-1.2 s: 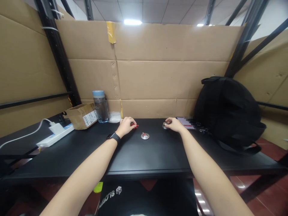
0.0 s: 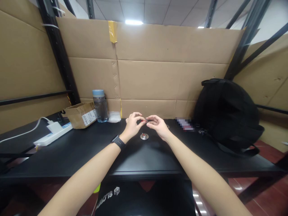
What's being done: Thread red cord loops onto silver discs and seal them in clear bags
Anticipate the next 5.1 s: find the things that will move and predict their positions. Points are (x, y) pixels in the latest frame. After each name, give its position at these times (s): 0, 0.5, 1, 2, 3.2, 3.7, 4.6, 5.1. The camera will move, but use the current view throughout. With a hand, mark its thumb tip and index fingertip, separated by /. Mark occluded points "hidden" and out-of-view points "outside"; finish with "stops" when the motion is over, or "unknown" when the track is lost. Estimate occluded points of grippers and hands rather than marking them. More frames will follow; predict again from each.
silver disc: (147, 121) (146, 120) (146, 119) (144, 120) (138, 123) (145, 125) (149, 124) (150, 124)
red cord loop: (144, 121) (145, 120) (145, 119) (147, 124) (135, 124) (144, 125) (146, 127) (145, 127)
silver disc with red cord: (144, 137) (144, 137) (144, 137) (144, 137) (144, 134) (146, 127) (149, 125) (150, 126)
left hand: (145, 122)/(145, 121) (144, 121)/(145, 121) (144, 121)/(145, 121) (144, 121)/(146, 119) (138, 122)/(138, 123) (144, 124)/(143, 125) (120, 123)/(120, 121) (111, 121)/(113, 119)
right hand: (148, 125)/(149, 118) (147, 125)/(148, 119) (147, 124)/(148, 120) (148, 123)/(149, 126) (145, 131)/(145, 132) (145, 123)/(147, 124) (147, 128)/(146, 121) (147, 129)/(146, 122)

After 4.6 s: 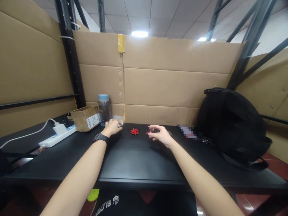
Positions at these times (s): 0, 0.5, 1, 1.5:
silver disc: (152, 130) (152, 130) (155, 127) (164, 122)
red cord loop: (148, 133) (148, 133) (151, 130) (161, 123)
silver disc with red cord: (152, 131) (152, 131) (155, 129) (164, 123)
small clear plastic bag: (118, 119) (117, 120) (125, 115) (155, 140)
left hand: (122, 127)/(122, 125) (114, 125)/(116, 123) (123, 119)/(123, 119) (153, 149)/(155, 148)
right hand: (149, 134)/(148, 127) (149, 135)/(148, 128) (152, 131)/(152, 124) (160, 126)/(162, 119)

